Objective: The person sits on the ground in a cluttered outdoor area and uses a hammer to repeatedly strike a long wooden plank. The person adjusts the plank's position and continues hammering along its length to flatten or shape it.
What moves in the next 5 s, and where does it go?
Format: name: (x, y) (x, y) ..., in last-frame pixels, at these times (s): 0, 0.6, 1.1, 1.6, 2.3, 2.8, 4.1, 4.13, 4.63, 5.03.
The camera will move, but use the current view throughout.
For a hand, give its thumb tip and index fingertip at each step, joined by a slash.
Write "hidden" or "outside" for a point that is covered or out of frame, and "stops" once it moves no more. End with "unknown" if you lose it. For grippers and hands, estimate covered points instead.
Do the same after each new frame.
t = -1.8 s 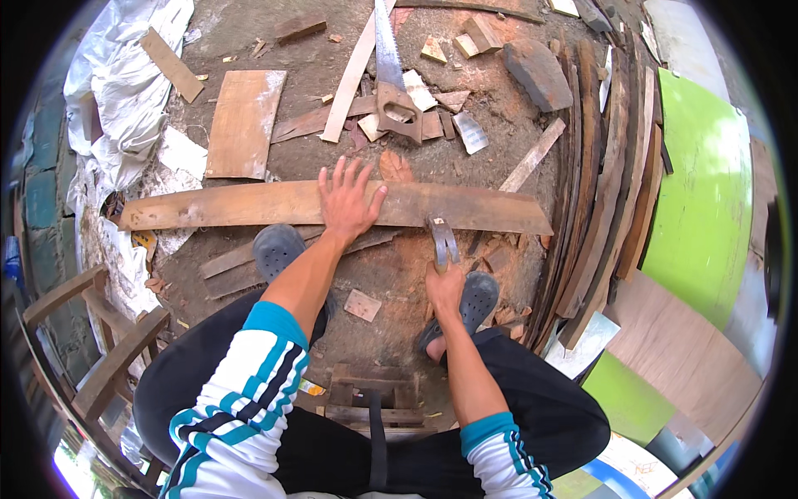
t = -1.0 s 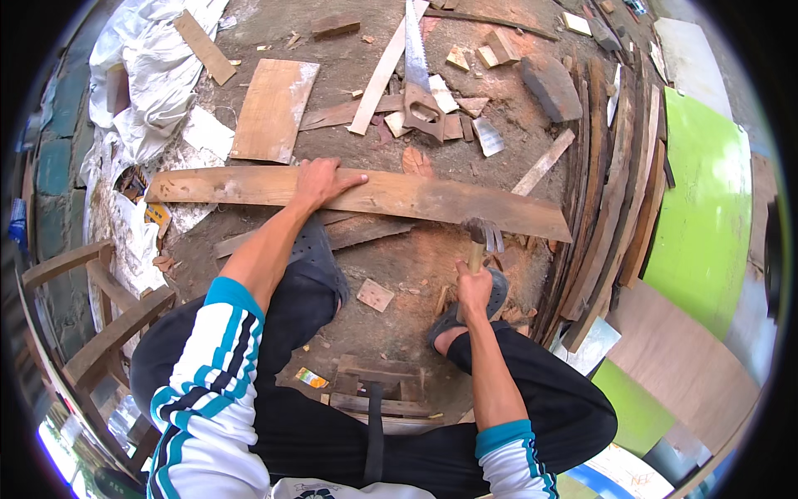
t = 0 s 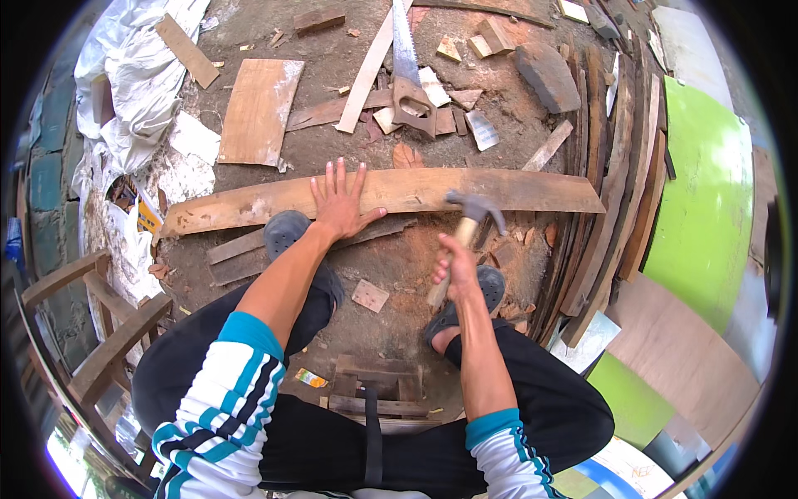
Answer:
claw hammer with wooden handle: (465, 233) (438, 238) (461, 235) (429, 223) (473, 216) (438, 261) (425, 191) (425, 190) (407, 183) (472, 214)
right hand: (441, 234)/(443, 246) (413, 243)/(416, 256) (421, 230)/(421, 243) (409, 229)/(413, 241) (441, 216)/(443, 230) (434, 270)/(457, 274) (434, 212)/(443, 196) (433, 212)/(441, 195) (435, 203)/(434, 184) (468, 235)/(478, 229)

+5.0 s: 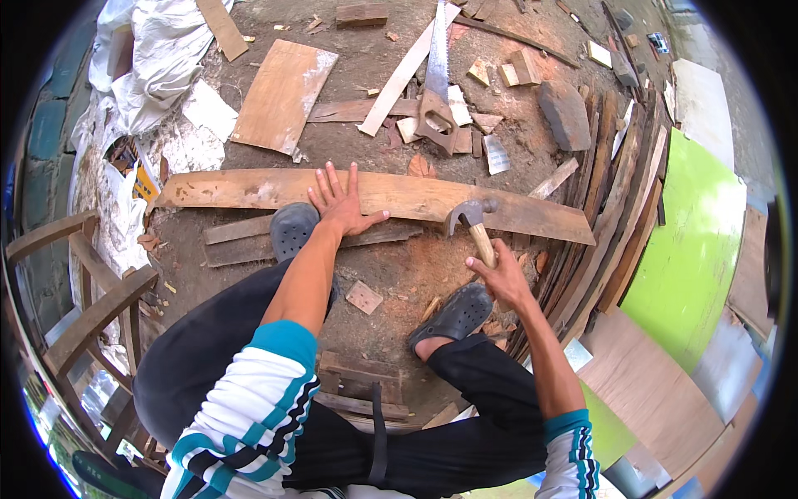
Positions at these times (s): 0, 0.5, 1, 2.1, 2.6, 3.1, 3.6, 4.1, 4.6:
long wooden plank: (382, 195) (381, 197) (389, 194) (383, 193) (387, 192) (387, 193) (388, 191) (395, 190) (398, 188)
claw hammer with wooden handle: (480, 237) (459, 262) (426, 240) (465, 225) (384, 237) (366, 230) (415, 231) (368, 227) (415, 230)
left hand: (390, 218)/(350, 164) (390, 214)/(352, 166) (378, 196)/(351, 163) (371, 193)/(348, 163) (369, 191)/(349, 164) (346, 180)/(324, 166) stops
right hand: (474, 256)/(482, 252) (452, 258)/(442, 263) (420, 240)/(415, 249) (441, 237)/(451, 232) (384, 258)/(398, 234) (370, 250)/(386, 228) (399, 248)/(420, 229) (371, 248)/(385, 224) (400, 249)/(409, 225)

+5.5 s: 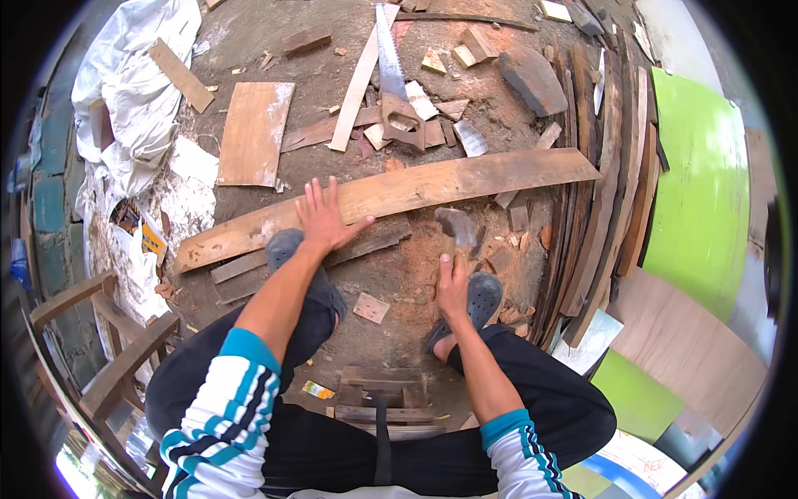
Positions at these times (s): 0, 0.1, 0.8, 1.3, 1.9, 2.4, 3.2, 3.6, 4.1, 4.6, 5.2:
long wooden plank: (379, 195) (377, 196) (374, 195) (372, 193) (373, 190) (374, 184) (367, 170) (396, 161) (379, 205) (379, 215) (377, 218)
claw hammer with wooden handle: (459, 248) (458, 243) (461, 199) (457, 166) (449, 180) (558, 234) (546, 276) (537, 279) (529, 291) (505, 288) (486, 258)
right hand: (440, 256)/(439, 258) (447, 249)/(443, 256) (461, 206)/(448, 218) (449, 188)/(443, 201) (438, 196)/(435, 214) (564, 246)/(551, 273) (547, 292)/(538, 313) (536, 299)/(536, 323) (527, 311)/(534, 328) (503, 304)/(502, 322) (491, 252)/(472, 264)

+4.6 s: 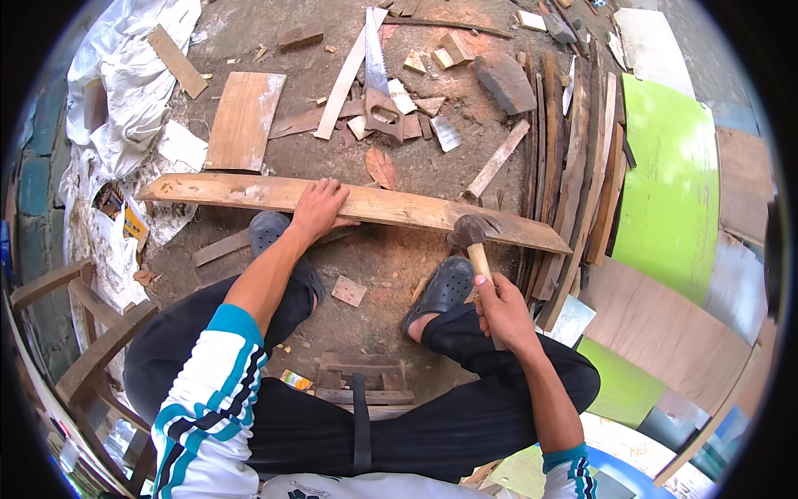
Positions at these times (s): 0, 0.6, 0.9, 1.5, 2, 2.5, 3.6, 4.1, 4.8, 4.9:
claw hammer with wooden handle: (480, 262) (460, 242) (416, 237) (433, 240) (417, 234) (442, 242) (423, 210) (433, 220) (432, 213) (432, 213)
left hand: (354, 223)/(343, 192) (365, 231)/(345, 181) (363, 233)/(345, 183) (364, 233)/(344, 184) (362, 233)/(344, 185) (361, 234)/(345, 183) (346, 229)/(349, 186) (347, 231)/(351, 184) (368, 239)/(353, 175) (369, 239)/(353, 176)
right hand: (479, 276)/(478, 296) (465, 236)/(447, 248) (423, 241)/(413, 254) (434, 240)/(421, 255) (427, 234)/(414, 253) (437, 245)/(422, 257) (432, 227)/(435, 208) (453, 237)/(451, 218) (439, 230)/(442, 211) (439, 230)/(442, 213)

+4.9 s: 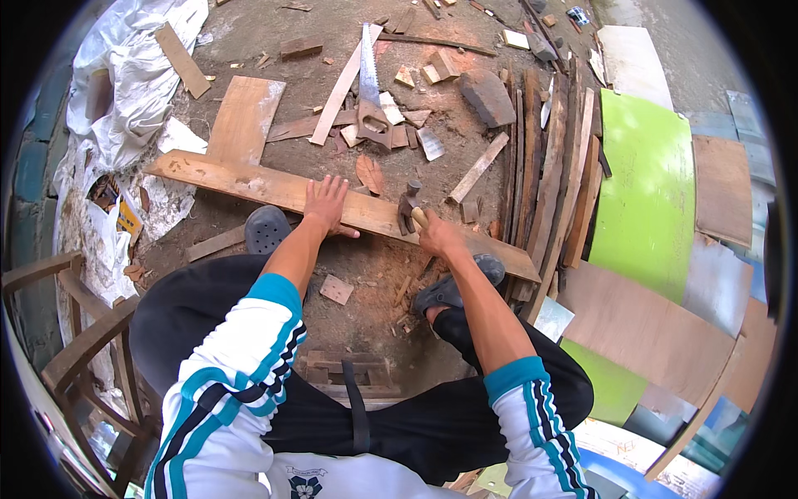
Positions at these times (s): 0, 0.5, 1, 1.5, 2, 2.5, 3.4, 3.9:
claw hammer with wooden handle: (418, 216) (414, 236) (397, 244) (400, 243) (395, 244) (400, 244) (406, 239) (385, 254)
left hand: (358, 240)/(344, 181) (343, 245)/(343, 181) (331, 233)/(309, 174) (318, 242)/(309, 177) (318, 241)/(311, 177) stops
right hand: (424, 232)/(427, 217) (410, 249)/(416, 248) (397, 252)/(411, 251) (401, 252)/(413, 249) (397, 250)/(410, 246) (405, 249)/(419, 245) (410, 243)/(420, 257) (396, 249)/(377, 256)

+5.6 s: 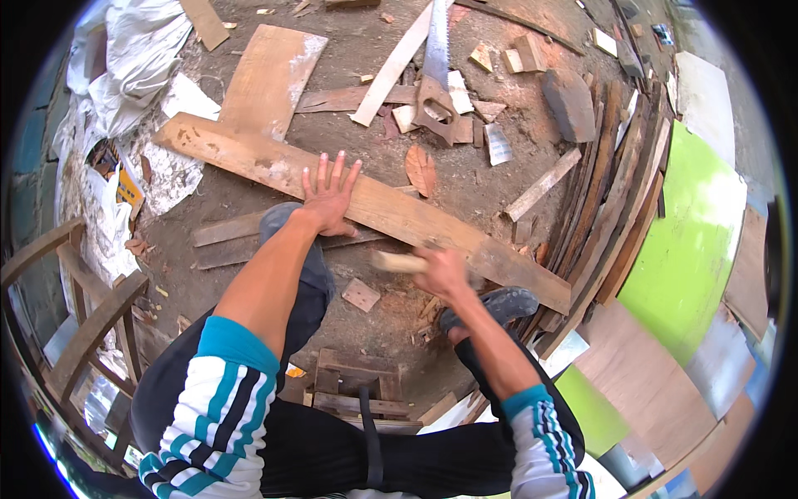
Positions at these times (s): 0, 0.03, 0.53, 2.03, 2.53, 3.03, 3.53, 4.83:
long wooden plank: (369, 203) (369, 203) (385, 206) (412, 211) (415, 213) (401, 204) (401, 214) (402, 221)
claw hammer with wooden handle: (411, 262) (394, 258) (399, 249) (399, 287) (403, 290) (447, 299) (474, 280) (451, 259)
left hand: (352, 236)/(355, 161) (351, 238)/(355, 163) (344, 229)/(354, 157) (402, 209)/(381, 162) (427, 232)/(432, 191) (377, 216)/(399, 184) (385, 219)/(390, 205) (379, 218)/(378, 212)
right hand: (414, 271)/(415, 258) (396, 268)/(396, 255) (406, 261)/(410, 256) (393, 299)/(387, 283) (389, 308)/(403, 295) (429, 308)/(430, 318) (453, 284)/(450, 294) (437, 264)/(439, 274)

